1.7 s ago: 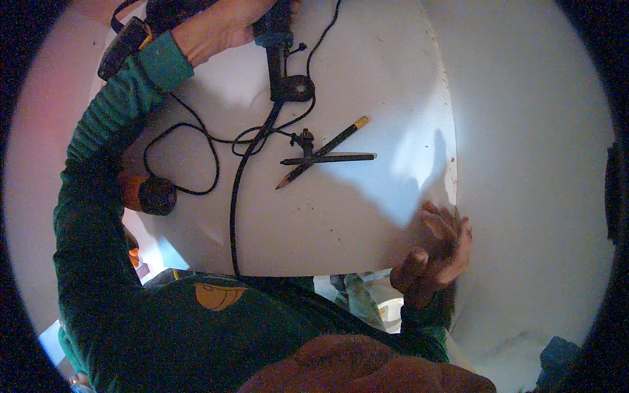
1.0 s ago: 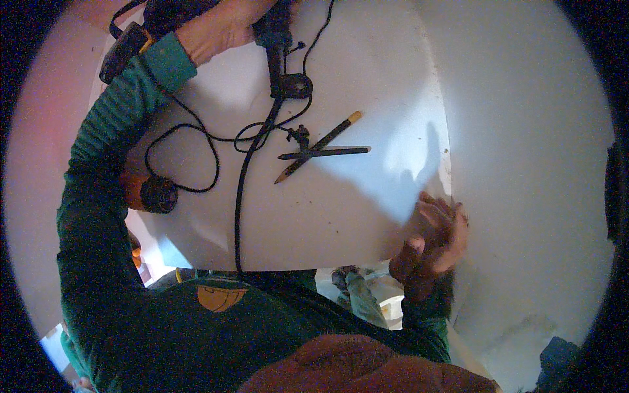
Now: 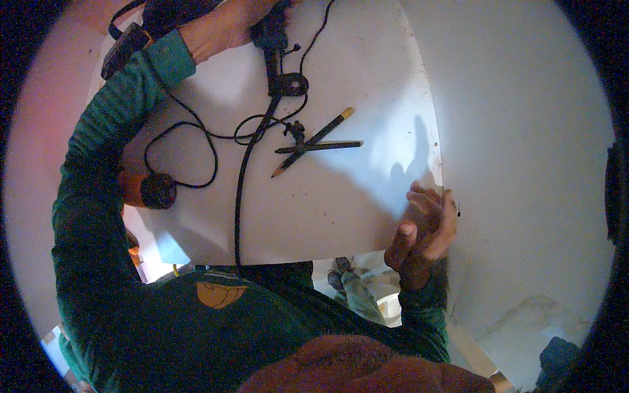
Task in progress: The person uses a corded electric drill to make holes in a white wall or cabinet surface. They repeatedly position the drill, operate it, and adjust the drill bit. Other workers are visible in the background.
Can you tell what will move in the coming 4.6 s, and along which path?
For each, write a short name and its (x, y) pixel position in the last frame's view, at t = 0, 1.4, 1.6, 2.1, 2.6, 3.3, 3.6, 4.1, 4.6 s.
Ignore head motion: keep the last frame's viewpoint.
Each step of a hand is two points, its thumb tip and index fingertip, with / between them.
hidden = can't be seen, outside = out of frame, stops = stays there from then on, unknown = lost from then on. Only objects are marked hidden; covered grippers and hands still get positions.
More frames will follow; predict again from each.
blue corded electric drill: (271, 25) (273, 34) (270, 36) (268, 29) outside outside outside (71, 105) (123, 336)
thick black drill power cord: (241, 181) (241, 181) (241, 181) (241, 181) (228, 186) (216, 214) (206, 251) hidden hidden
left hand: outside/(295, 1) outside outside/(295, 1) outside outside/(281, 2) (255, 16)/(260, 21) (225, 19)/(229, 20) (98, 172)/(117, 152) (176, 354)/(175, 325)
right hand: (399, 226)/(447, 190) (410, 227)/(451, 191) (406, 228)/(452, 191) (405, 226)/(452, 192) (403, 214)/(445, 186) (399, 203)/(443, 176) (402, 200)/(446, 174) (413, 176)/(449, 154) (379, 147)/(406, 117)

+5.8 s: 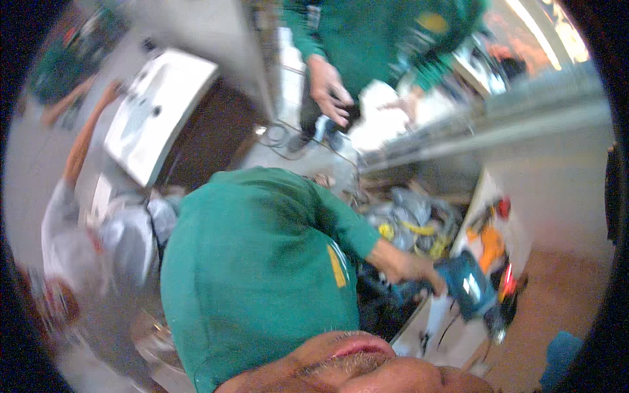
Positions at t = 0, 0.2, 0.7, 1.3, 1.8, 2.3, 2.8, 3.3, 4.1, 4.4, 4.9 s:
blue corded electric drill: (466, 287) (453, 276) (450, 269) (452, 276) (449, 275) (449, 277) (448, 278) (451, 292) (444, 291) stops
left hand: (442, 290)/(440, 293) (428, 281)/(424, 288) (432, 259)/(427, 261) (434, 265)/(430, 265) (432, 265)/(427, 264) (432, 266)/(428, 266) (429, 274)/(427, 273) (445, 292)/(437, 288) (434, 288)/(430, 273) (434, 282)/(427, 275) (438, 277)/(430, 279)
right hand: (440, 339)/(446, 344) (408, 367)/(409, 371) (412, 372)/(408, 379) (414, 370)/(409, 378) (415, 371)/(410, 377) (415, 371)/(410, 375) (413, 367)/(407, 367) (415, 369)/(413, 372) (404, 374)/(405, 379) (415, 354)/(418, 365) (412, 293)/(409, 312)

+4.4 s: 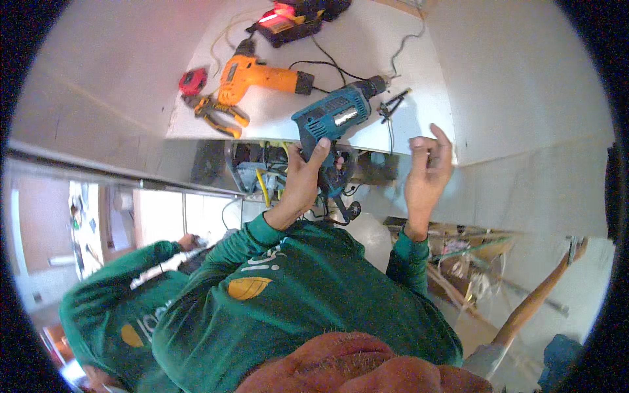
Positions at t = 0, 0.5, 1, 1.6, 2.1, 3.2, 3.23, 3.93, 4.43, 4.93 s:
blue corded electric drill: (332, 118) (336, 117) (330, 119) (361, 165) (386, 308) (323, 392) (322, 392) outside stops
left hand: (325, 140)/(322, 141) (318, 141)/(324, 141) (322, 144)/(325, 146) (321, 203)/(339, 191) (355, 303)/(364, 300) (323, 387)/(320, 384) (322, 388)/(319, 385) (317, 392)/(315, 388) stops
right hand: (418, 142)/(432, 128) (342, 179)/(367, 164) (300, 197)/(329, 171) (298, 267)/(336, 246) (346, 355)/(348, 332) (288, 386)/(283, 379) stops

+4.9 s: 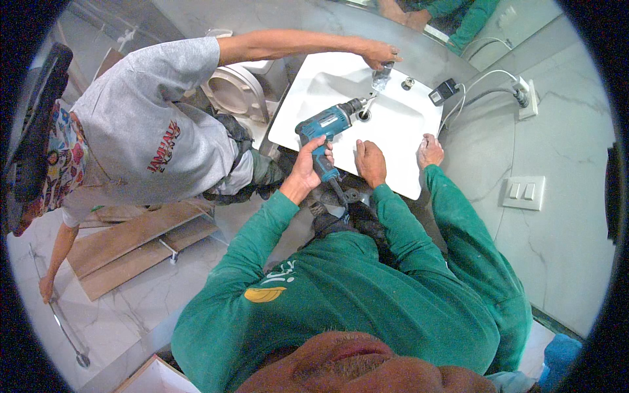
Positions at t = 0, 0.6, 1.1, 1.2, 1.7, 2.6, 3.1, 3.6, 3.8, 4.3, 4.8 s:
blue corded electric drill: (324, 125) (314, 142) (217, 291) (211, 325) outside outside outside outside outside stops
thick black drill power cord: hidden hidden hidden hidden hidden hidden (222, 387) (219, 375) stops
left hand: (323, 138)/(326, 142) (311, 152)/(315, 155) (235, 310)/(236, 304) (232, 341)/(232, 335) outside outside outside outside stops
right hand: (360, 142)/(363, 152) (363, 141)/(365, 150) (311, 190)/(316, 187) (289, 217)/(296, 214) (226, 295)/(227, 287) outside outside outside stops

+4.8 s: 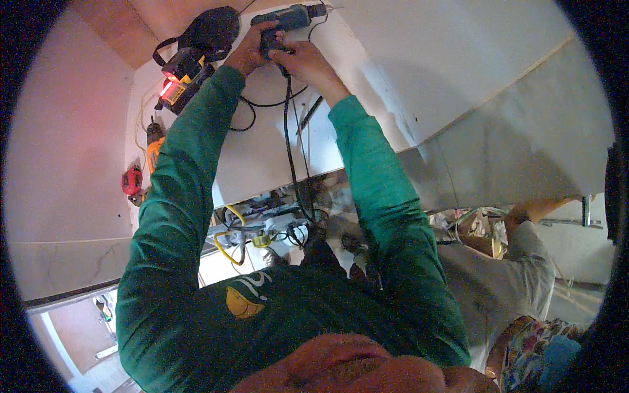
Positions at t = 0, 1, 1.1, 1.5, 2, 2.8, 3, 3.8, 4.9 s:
blue corded electric drill: (282, 21) (268, 35) (269, 33) (281, 30) (283, 23) (271, 36) (269, 37) (267, 44) (270, 47)
thick black drill power cord: (289, 147) (293, 170) (300, 169) (306, 164) (352, 117) (351, 123) stops
left hand: (273, 21)/(277, 25) (272, 16)/(271, 26) (274, 14)/(273, 23) (278, 12)/(276, 22) (287, 22)/(283, 28) (281, 19)/(277, 29) (279, 20)/(276, 30) (281, 19)/(276, 28) (285, 18)/(279, 28)
right hand: (268, 57)/(276, 42) (296, 201)/(305, 199) (301, 200)/(309, 202) (317, 190)/(321, 178) (372, 126)/(374, 123) (366, 130)/(372, 128) stops

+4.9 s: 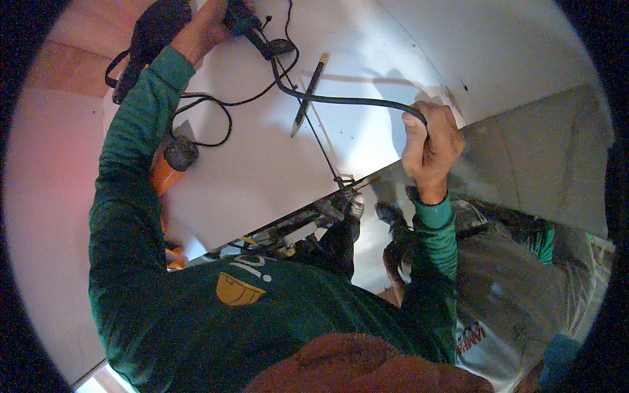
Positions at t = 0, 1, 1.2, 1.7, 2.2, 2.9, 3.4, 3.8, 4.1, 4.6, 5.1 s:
blue corded electric drill: (241, 15) (235, 5) outside outside outside (147, 46) (172, 256) (217, 268) (257, 281) (254, 262) (234, 220)
thick black drill power cord: (374, 102) (369, 95) (375, 92) (372, 92) (369, 89) (272, 244) (262, 349) (277, 343) (294, 332) hidden hidden
left hand: outside outside outside outside outside (114, 71)/(155, 57) (157, 264)/(198, 258) (202, 274)/(238, 276) (224, 255)/(250, 264) (233, 245)/(250, 246) (224, 251)/(245, 244)
right hand: (401, 114)/(410, 107) (401, 110)/(409, 106) (399, 108)/(408, 105) (399, 106)/(407, 104) (401, 104)/(407, 99) (364, 232)/(373, 212) (314, 358)/(312, 307) (270, 321)/(271, 287) (141, 290)/(133, 278) (152, 214)/(151, 203) (125, 267)/(123, 253)

